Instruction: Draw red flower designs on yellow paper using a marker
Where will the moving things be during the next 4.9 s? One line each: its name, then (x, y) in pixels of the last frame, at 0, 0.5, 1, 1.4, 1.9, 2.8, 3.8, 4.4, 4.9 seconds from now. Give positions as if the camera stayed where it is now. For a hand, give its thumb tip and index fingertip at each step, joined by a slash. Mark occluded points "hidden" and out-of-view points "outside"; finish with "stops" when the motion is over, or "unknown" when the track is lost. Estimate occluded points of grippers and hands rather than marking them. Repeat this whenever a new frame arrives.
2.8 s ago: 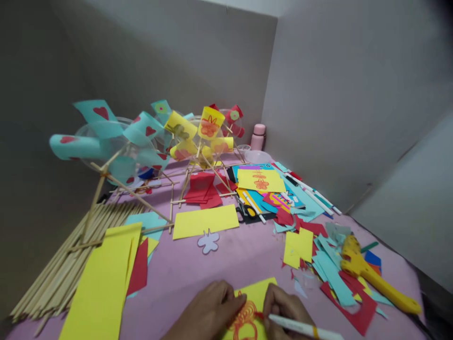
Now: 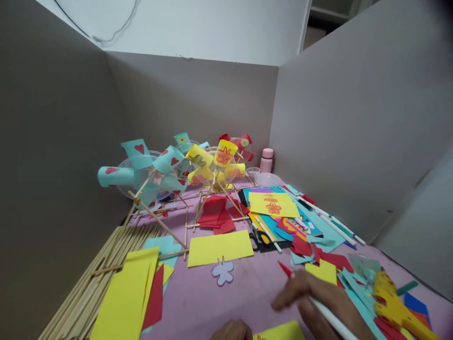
white marker with red tip: (320, 307) outside outside outside outside outside outside outside outside
right hand: (291, 289)/(277, 306) outside outside outside outside outside outside outside outside

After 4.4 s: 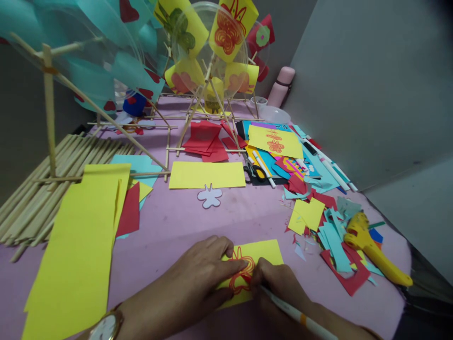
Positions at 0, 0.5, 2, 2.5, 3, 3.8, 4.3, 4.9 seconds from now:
white marker with red tip: (292, 313) (295, 312) (301, 311) (302, 312) (300, 314) (299, 312) (295, 314) (293, 315)
right hand: (250, 286)/(257, 287) (253, 286)/(259, 288) (265, 290)/(271, 294) (264, 294)/(269, 297) (254, 294)/(263, 295) (255, 289)/(266, 297) (252, 287)/(261, 290) (253, 289)/(259, 291)

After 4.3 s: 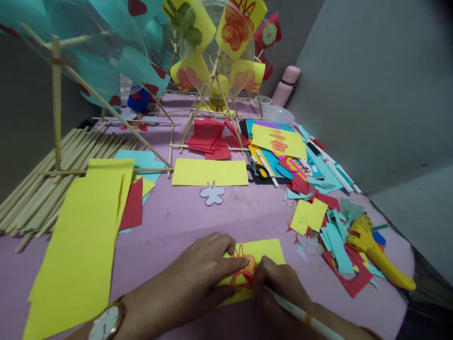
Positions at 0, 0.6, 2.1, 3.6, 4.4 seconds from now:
white marker with red tip: (297, 313) (294, 314) (290, 320) (297, 315) (300, 313)
right hand: (253, 285)/(262, 288) (254, 287)/(260, 289) (250, 288)/(251, 296) (255, 285)/(257, 288) (259, 284)/(266, 290)

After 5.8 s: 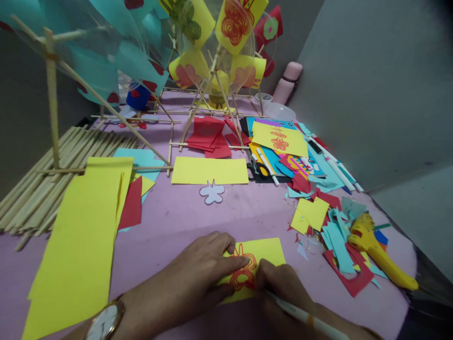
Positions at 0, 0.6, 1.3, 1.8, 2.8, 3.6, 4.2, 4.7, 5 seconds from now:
right hand: (254, 293)/(265, 295) (255, 285)/(262, 291) (249, 287)/(250, 289) (251, 288)/(248, 288) (259, 288)/(264, 292) (260, 286)/(266, 291) (260, 291)/(267, 295) (258, 292)/(266, 295) (259, 290)/(263, 293)

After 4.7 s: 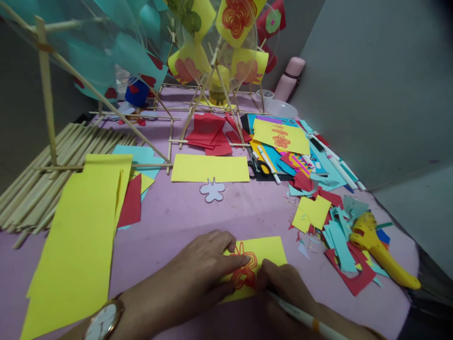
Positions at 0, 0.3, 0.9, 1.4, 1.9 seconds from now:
right hand: (259, 291)/(267, 294) (260, 288)/(264, 292) (252, 287)/(257, 289) (253, 289)/(254, 291) (260, 290)/(261, 292)

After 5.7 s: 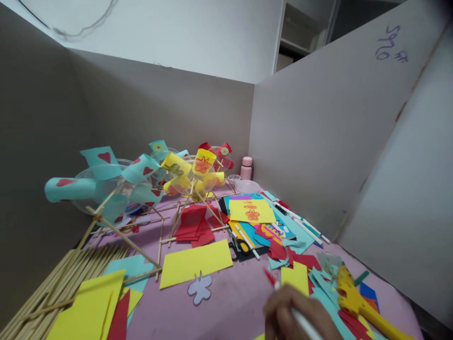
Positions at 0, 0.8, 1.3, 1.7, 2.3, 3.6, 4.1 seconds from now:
yellow paper strip with red drawing: (262, 337) outside outside outside outside outside outside

